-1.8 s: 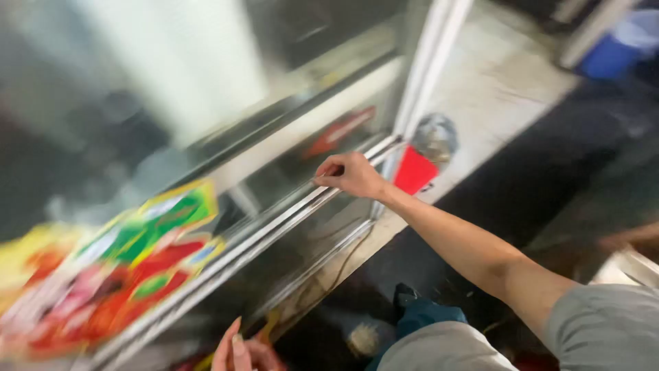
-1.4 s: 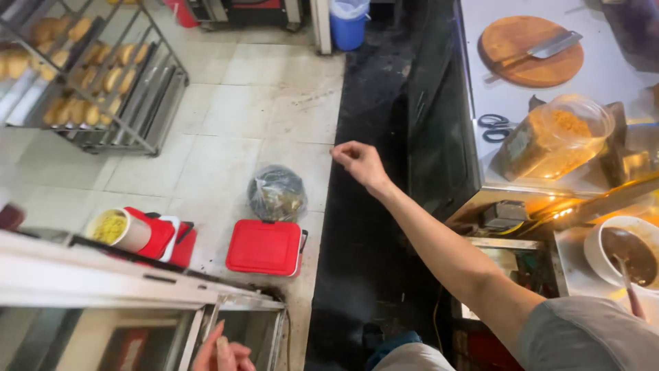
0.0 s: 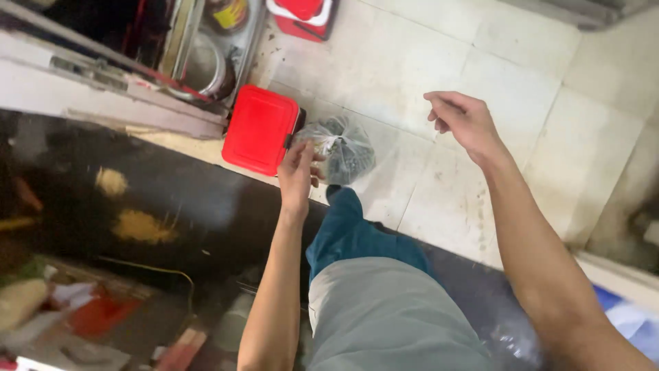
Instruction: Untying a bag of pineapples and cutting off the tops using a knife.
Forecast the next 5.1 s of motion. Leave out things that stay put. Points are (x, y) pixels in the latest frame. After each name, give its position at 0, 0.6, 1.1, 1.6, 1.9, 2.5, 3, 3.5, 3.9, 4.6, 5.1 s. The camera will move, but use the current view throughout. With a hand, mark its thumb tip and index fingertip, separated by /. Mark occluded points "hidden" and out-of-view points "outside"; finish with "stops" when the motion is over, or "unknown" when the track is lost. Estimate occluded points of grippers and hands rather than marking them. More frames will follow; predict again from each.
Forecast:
clear plastic bag of pineapples: (340, 150) (340, 150) (340, 150) (340, 150) (330, 166) (337, 159) stops
left hand: (311, 146)/(317, 142) (311, 157)/(323, 150) (359, 147)/(365, 134) (374, 161)/(376, 160) (334, 146)/(329, 154) (331, 147)/(331, 148) (335, 142)/(330, 141) (337, 138)/(332, 140) (337, 144)/(335, 144) (339, 139)/(335, 140) (333, 144)/(328, 144)
right hand: (436, 104)/(427, 100) (334, 18)/(321, 25) (328, 84)/(319, 100) (357, 116)/(351, 125) (309, 144)/(305, 148) (329, 143)/(323, 146) (322, 146)/(316, 146) (329, 134)/(323, 137) (341, 134)/(337, 133) (333, 135)/(332, 134) (332, 137)/(328, 139)

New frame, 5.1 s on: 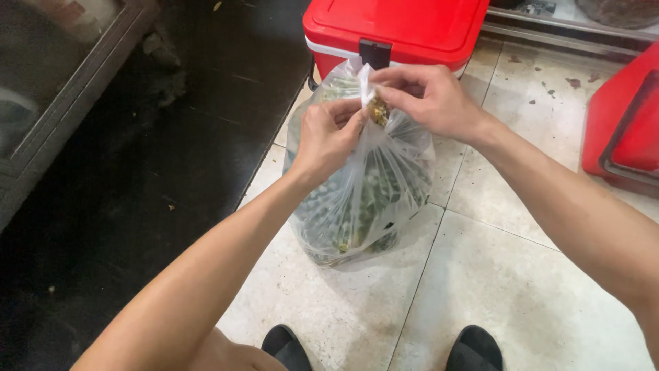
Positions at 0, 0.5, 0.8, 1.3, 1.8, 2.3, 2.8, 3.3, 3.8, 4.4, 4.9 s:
clear plastic bag of pineapples: (359, 170) (358, 171) (357, 171) (362, 172) (361, 170) (363, 173) (361, 172) (345, 179) (322, 218) (308, 250) (295, 245)
left hand: (366, 110)/(367, 103) (363, 106)/(372, 109) (361, 104)/(348, 90) (369, 116)/(354, 103) (365, 108)/(365, 99) (369, 115)/(362, 101) (387, 123)/(376, 100) (354, 124)/(356, 150) (338, 125)/(324, 152) (255, 177)/(265, 170) (262, 194)/(281, 201)
right hand: (381, 93)/(373, 90) (376, 113)/(369, 92) (367, 119)/(362, 73) (365, 131)/(362, 73) (382, 115)/(378, 100) (377, 122)/(380, 108) (388, 105)/(380, 95) (375, 115)/(356, 90) (377, 210)/(382, 193) (281, 181)/(284, 175) (279, 189)/(297, 210)

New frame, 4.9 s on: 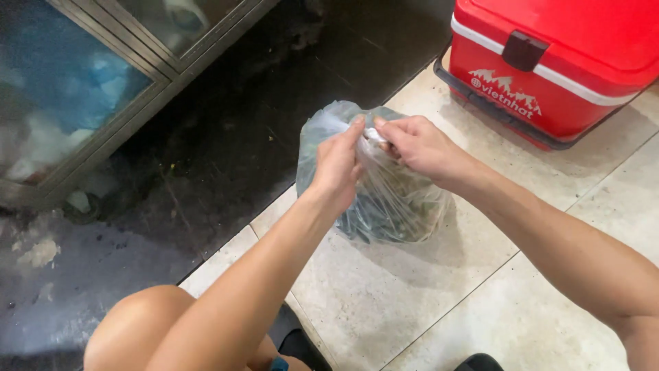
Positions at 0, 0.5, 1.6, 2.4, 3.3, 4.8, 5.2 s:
clear plastic bag of pineapples: (374, 173) (359, 165) (361, 171) (360, 166) (362, 163) (371, 152) (371, 152)
left hand: (356, 121)/(369, 136) (363, 142)/(368, 136) (356, 133)/(369, 135) (376, 144)/(383, 144) (350, 146)/(355, 128) (353, 154)/(348, 159) (345, 140)/(343, 146)
right hand: (377, 120)/(383, 148) (383, 133)/(401, 156) (374, 138)/(382, 137) (397, 142)/(398, 144) (378, 139)/(375, 150) (371, 162)/(362, 151) (363, 147)/(359, 140)

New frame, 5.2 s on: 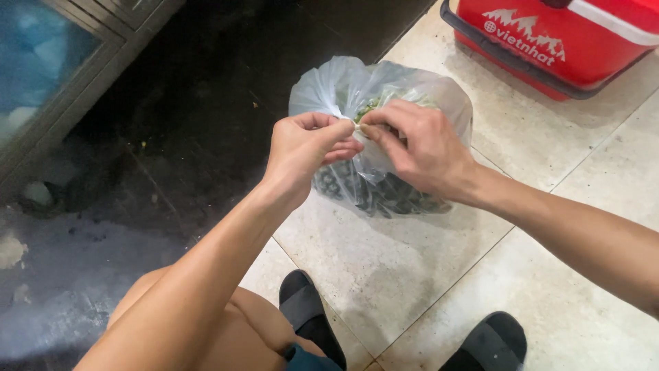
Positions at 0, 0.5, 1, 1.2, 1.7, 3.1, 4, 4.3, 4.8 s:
clear plastic bag of pineapples: (380, 137) (384, 140) (387, 143) (386, 142) (382, 139) (384, 144) (377, 149) (379, 148) (385, 152)
left hand: (350, 124)/(347, 131) (348, 114)/(356, 122) (344, 119)/(354, 130) (343, 115)/(350, 127) (338, 122)/(332, 122) (329, 124)/(331, 123) (326, 134)/(330, 131) (339, 131)/(344, 116) (349, 129)/(351, 112)
right hand: (372, 132)/(366, 123) (375, 135)/(371, 125) (369, 130)/(369, 125) (375, 143)/(372, 129) (370, 140)/(356, 125) (367, 128)/(350, 118) (359, 123)/(353, 127) (363, 114)/(369, 125) (365, 108)/(369, 122)

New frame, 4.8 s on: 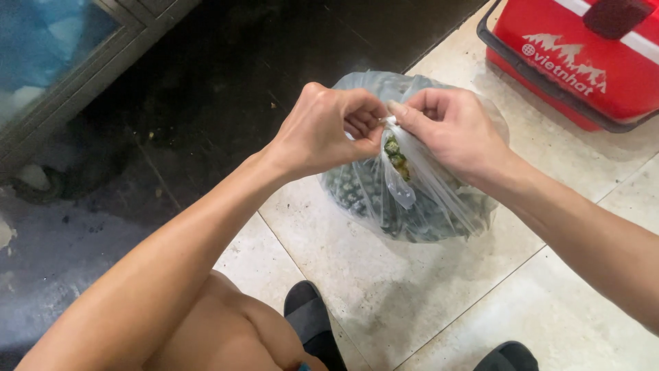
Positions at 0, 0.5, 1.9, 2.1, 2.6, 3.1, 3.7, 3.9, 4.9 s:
left hand: (378, 132)/(381, 115) (381, 133)/(381, 118) (397, 123)/(389, 114) (397, 124)/(388, 116) (392, 116)/(386, 116) (390, 120)/(384, 114) (396, 126)/(387, 103) (396, 123)/(383, 106) (402, 132)/(409, 120)
right hand: (395, 112)/(396, 127) (401, 117)/(407, 129) (411, 111)/(404, 122) (408, 110)/(403, 120) (413, 115)/(420, 103) (396, 131)/(395, 110) (397, 127)/(400, 110) (406, 124)/(406, 90) (432, 122)/(438, 147)

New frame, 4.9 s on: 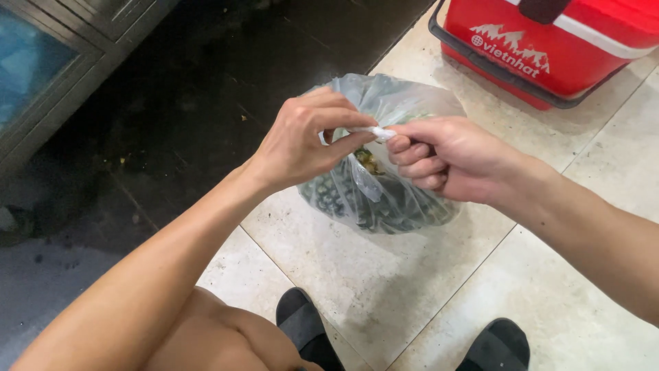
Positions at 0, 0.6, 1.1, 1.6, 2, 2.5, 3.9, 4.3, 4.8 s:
clear plastic bag of pineapples: (381, 155) (380, 154) (382, 156) (384, 156) (380, 156) (369, 163) (364, 154) (363, 151) (369, 142)
left hand: (369, 137)/(375, 124) (372, 140)/(375, 130) (370, 146)/(379, 134) (376, 148)/(380, 136) (370, 145)/(379, 134) (368, 150)/(368, 145) (313, 145)/(330, 137) (320, 153)/(331, 139) (323, 155)/(330, 154)
right hand: (400, 123)/(409, 147) (382, 141)/(399, 135) (402, 126)/(410, 164) (388, 141)/(396, 149) (397, 133)/(405, 134) (395, 148)/(378, 134) (347, 124)/(350, 128) (341, 124)/(346, 132) (338, 149)/(346, 150)

